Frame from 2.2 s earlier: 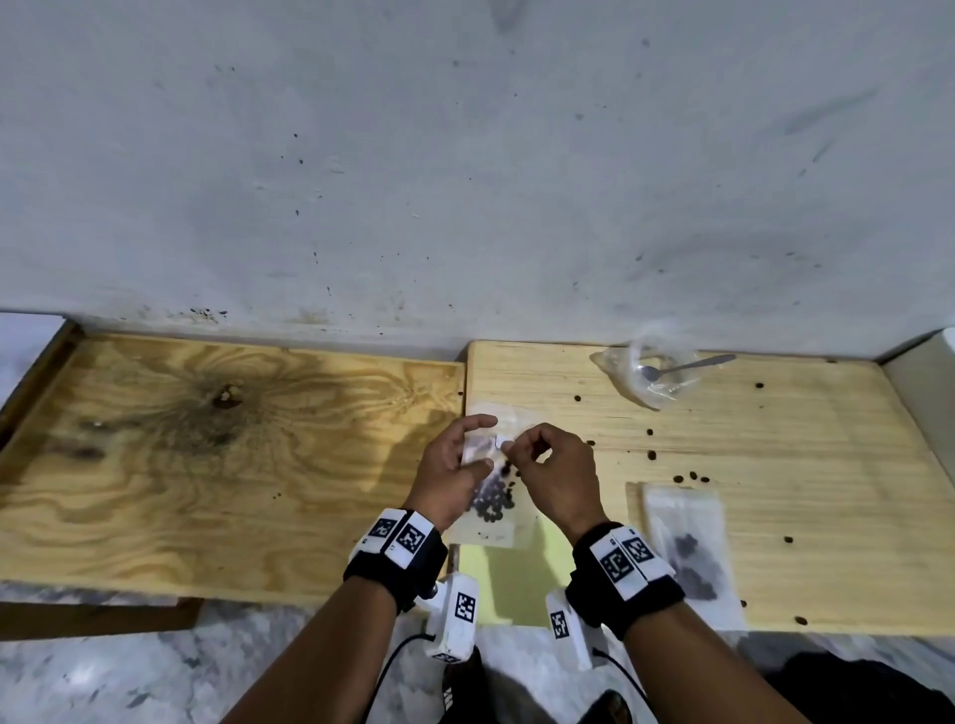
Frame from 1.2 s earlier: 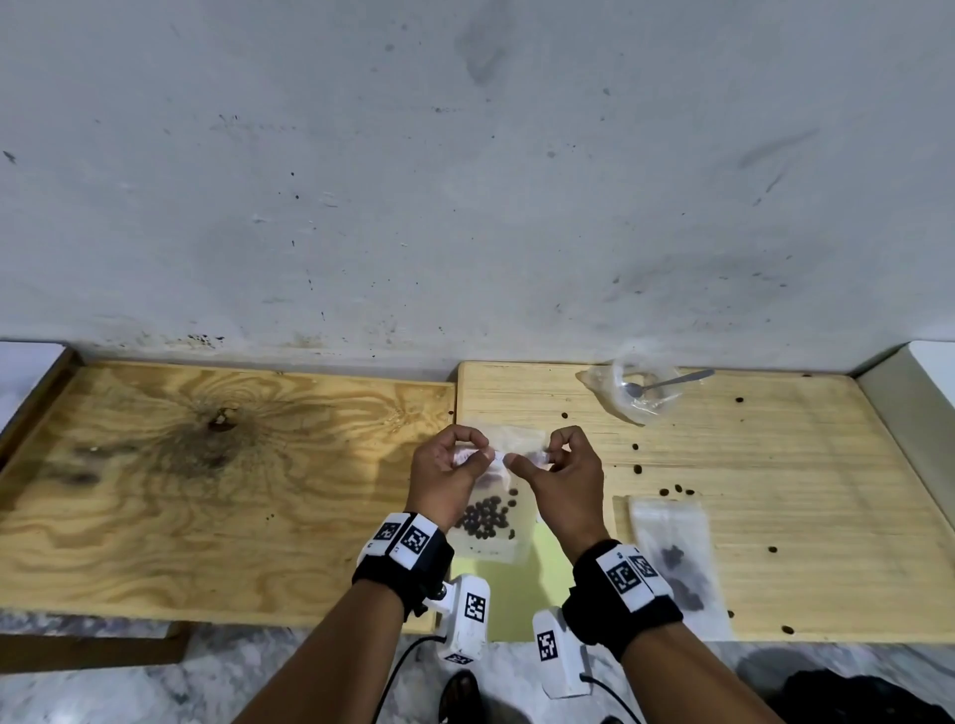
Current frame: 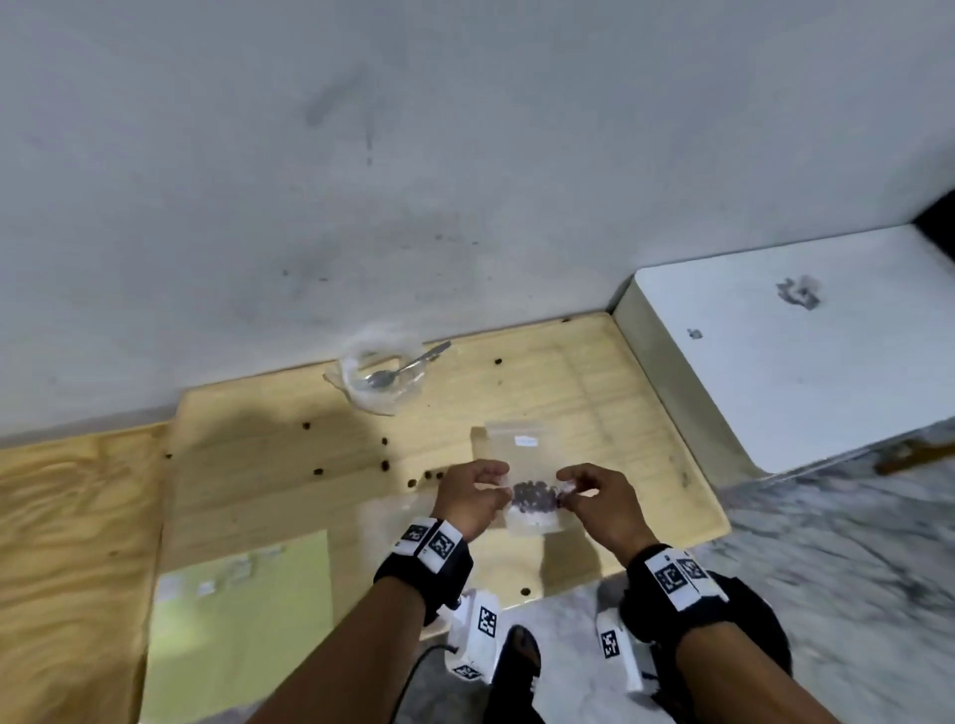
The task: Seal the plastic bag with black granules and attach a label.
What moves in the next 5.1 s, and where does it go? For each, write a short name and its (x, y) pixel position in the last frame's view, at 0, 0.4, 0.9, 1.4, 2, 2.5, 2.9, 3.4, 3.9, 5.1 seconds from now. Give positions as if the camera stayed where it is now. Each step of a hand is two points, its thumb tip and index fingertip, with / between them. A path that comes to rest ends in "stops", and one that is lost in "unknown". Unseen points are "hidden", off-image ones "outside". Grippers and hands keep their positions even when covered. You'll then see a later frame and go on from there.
zip pouch of black granules: (527, 478) (619, 474) stops
zip pouch of black granules: (391, 531) (391, 531) (391, 531) (391, 531) (408, 557) (305, 537) (137, 574) (69, 559) (89, 562) (139, 587)
small white label: (525, 440) (612, 446) stops
small white label: hidden hidden hidden hidden hidden hidden hidden (232, 577) (229, 567) (128, 549)
left hand: (507, 496)/(510, 471) (620, 497)/(614, 474) (510, 482)/(510, 477) (358, 580)/(356, 575) (374, 579)/(377, 574) (267, 567)/(250, 537) (94, 593)/(96, 557) (29, 571)/(24, 547) (59, 584)/(59, 545) (105, 550)/(99, 532)
right hand: (559, 499)/(556, 482) (659, 493)/(649, 478) (565, 500)/(561, 498) (406, 584)/(445, 549) (410, 588)/(450, 552) (337, 542)/(338, 535) (188, 567)/(168, 549) (243, 577)/(249, 558) (234, 576)/(233, 583) (124, 543)/(173, 526)

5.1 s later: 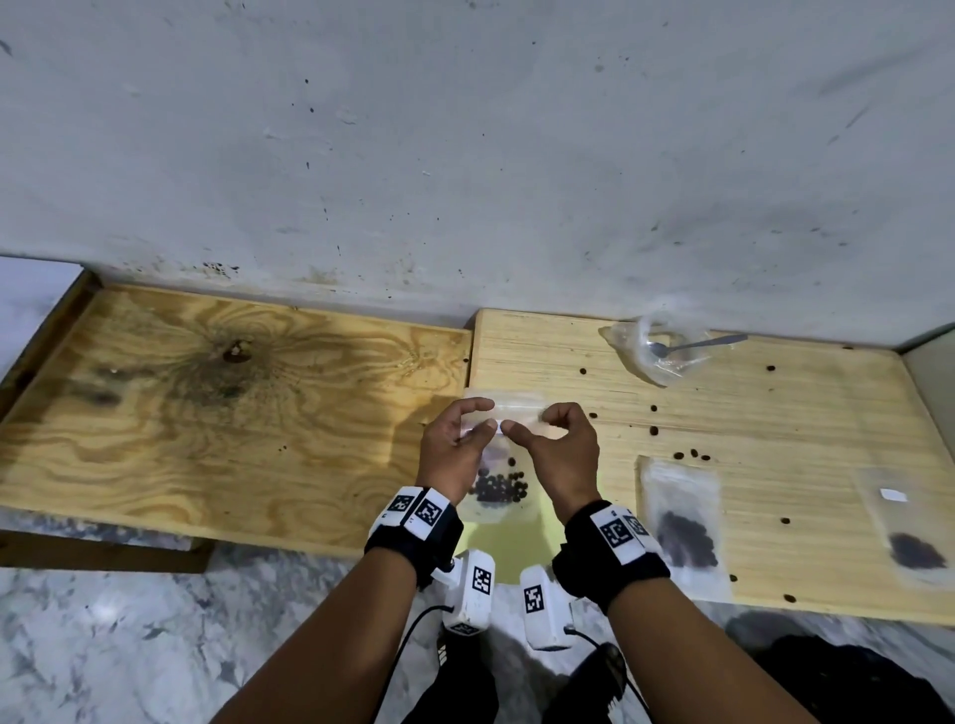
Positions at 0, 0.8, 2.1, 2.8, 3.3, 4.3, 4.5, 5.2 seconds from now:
zip pouch of black granules: (500, 460) (507, 457) (893, 523) stops
zip pouch of black granules: (686, 530) (686, 530) (686, 530) (686, 530) (690, 530) (517, 442) (441, 428) (438, 439)
small white label: (498, 427) (505, 428) (903, 495) stops
small white label: (502, 479) (502, 479) (502, 479) (502, 479) (502, 479) hidden hidden (489, 433)
left hand: (493, 421)/(492, 405) (493, 423)/(500, 407) (910, 549)/(907, 526) (839, 510)/(839, 500) (666, 518)/(655, 507) (510, 435)/(513, 412) (431, 417)/(433, 394) (421, 420)/(428, 394)
right hand: (507, 421)/(542, 421) (518, 427)/(555, 429) outside/(946, 543) (876, 526)/(882, 521) (717, 537)/(733, 523) (568, 476)/(567, 458) (522, 494)/(517, 476) (495, 435)/(502, 450)

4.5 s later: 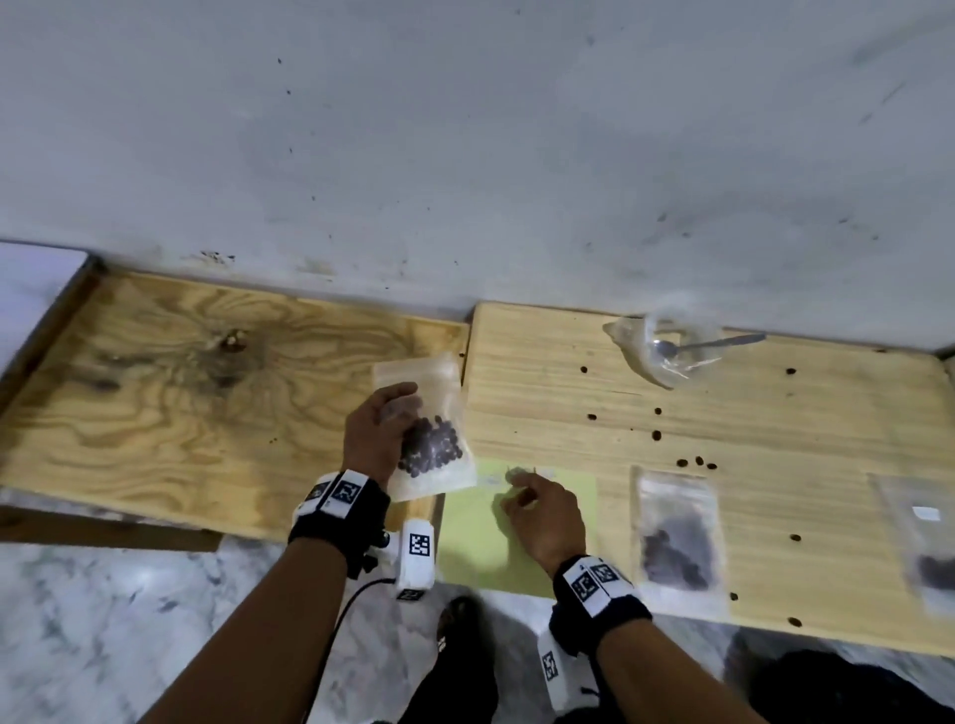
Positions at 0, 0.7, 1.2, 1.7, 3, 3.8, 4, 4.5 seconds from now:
zip pouch of black granules: (425, 427) (424, 438) (464, 453) (473, 451) (927, 542) stops
small white label: hidden (474, 433) (464, 414) (475, 421) (946, 510) (931, 509) stops
left hand: (413, 415)/(417, 392) (404, 418)/(411, 391) (455, 434)/(462, 398) (460, 419)/(470, 412) outside (765, 509)/(770, 502) (672, 518)/(672, 516) (655, 558)/(658, 550)
right hand: (508, 497)/(505, 478) (480, 436)/(486, 453) (469, 410)/(476, 418) (483, 418)/(516, 422) outside (785, 554)/(787, 549) (733, 562)/(736, 552) (713, 563)/(723, 557)

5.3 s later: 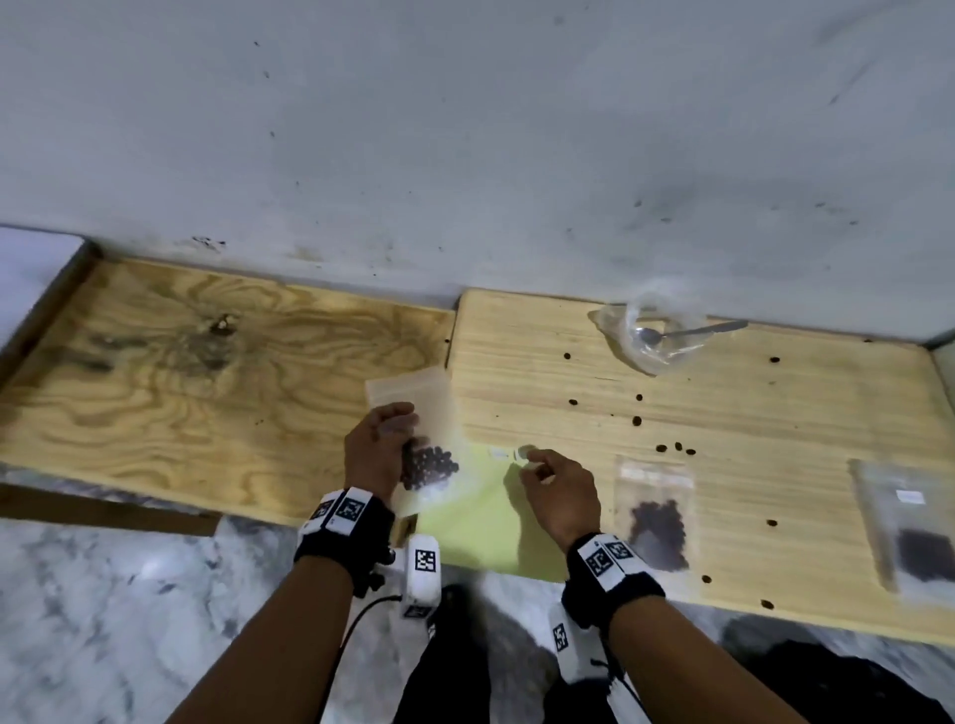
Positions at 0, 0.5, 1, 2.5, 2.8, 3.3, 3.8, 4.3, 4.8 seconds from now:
zip pouch of black granules: (419, 440) (413, 427) (451, 441) (518, 472) (650, 464) (919, 542) (895, 535) (909, 534) (909, 534)
small white label: (500, 454) (495, 453) (456, 408) (522, 430) (658, 425) (937, 503) (912, 498) stops
left hand: (413, 434)/(413, 416) (400, 422)/(408, 401) (438, 427)/(444, 386) (514, 429)/(523, 409) (664, 431)/(659, 409) (943, 554)/(952, 526) (924, 553)/(910, 516) (726, 499)/(730, 489) (636, 526)/(638, 517)
right hand: (529, 466)/(521, 455) (502, 455)/(500, 453) (463, 409)/(468, 416) (532, 432)/(566, 434) (685, 494)/(701, 483) outside (949, 574)/outside (764, 541)/(764, 538) (675, 542)/(687, 540)

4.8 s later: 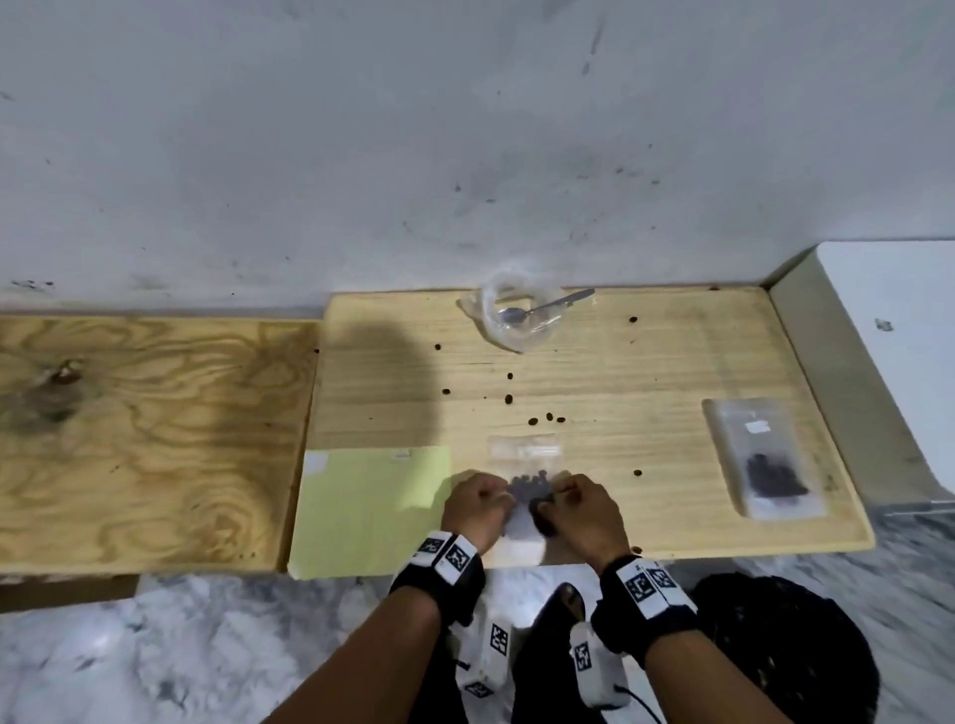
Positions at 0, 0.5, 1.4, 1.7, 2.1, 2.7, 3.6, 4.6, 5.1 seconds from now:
zip pouch of black granules: (528, 499) (431, 443) (274, 426) (273, 427) (298, 441) (317, 465) (334, 481) (750, 457) (760, 462)
small white label: (401, 454) (396, 452) (387, 450) (388, 449) (349, 429) (313, 424) (324, 440) (754, 416) (767, 424)
left hand: (509, 501)/(509, 492) (420, 449)/(423, 422) (257, 430)/(255, 400) (255, 430)/(254, 400) (279, 437)/(271, 396) (303, 432)/(298, 394) (311, 440)/(308, 416) (741, 462)/(747, 436) (755, 465)/(758, 434)
right hand: (544, 509)/(552, 505) (464, 459)/(464, 438) (387, 451)/(389, 461) (385, 447)/(390, 458) (351, 433)/(363, 418) (311, 418)/(323, 409) (313, 446)/(357, 428) (786, 465)/(792, 450) (800, 466)/(807, 446)

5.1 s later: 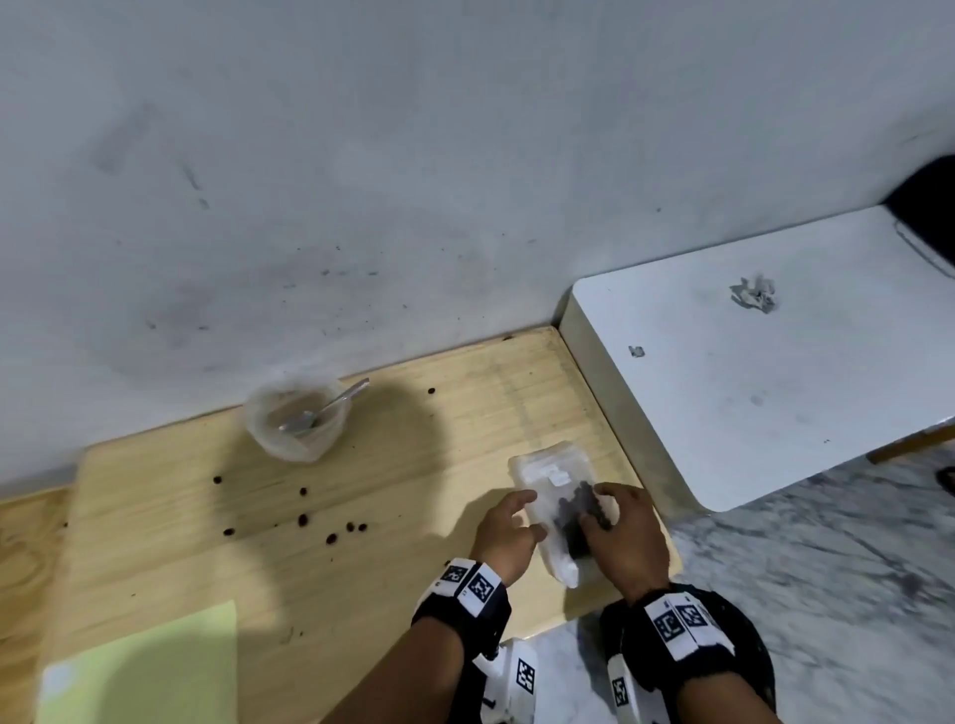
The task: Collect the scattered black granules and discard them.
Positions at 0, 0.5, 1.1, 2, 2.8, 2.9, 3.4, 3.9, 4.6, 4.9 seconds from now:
zip pouch of black granules: (567, 512) (582, 497) stops
metal spoon: (324, 408) (324, 408) (328, 396) (427, 427) stops
open clear plastic bag: (295, 417) (295, 417) (303, 418) (262, 423) (244, 438) (246, 435) (248, 443) (253, 470) (260, 541) (252, 564)
left hand: (545, 529)/(543, 494) (267, 443)/(263, 436) (265, 427)/(271, 416) (221, 437)/(224, 421) (202, 446)/(202, 430) (198, 450)/(208, 428) (200, 464)/(213, 438) (204, 489)/(218, 461) (210, 572)/(219, 540) (200, 602)/(208, 568)
right hand: (586, 517)/(592, 492) (367, 425)/(374, 410) (368, 385)/(360, 394) (441, 393)/(451, 388) (421, 383)/(410, 382) (438, 397)/(421, 392) (451, 537)/(452, 543) (451, 563)/(458, 573) (450, 661)/(455, 641) (456, 664)/(451, 662)

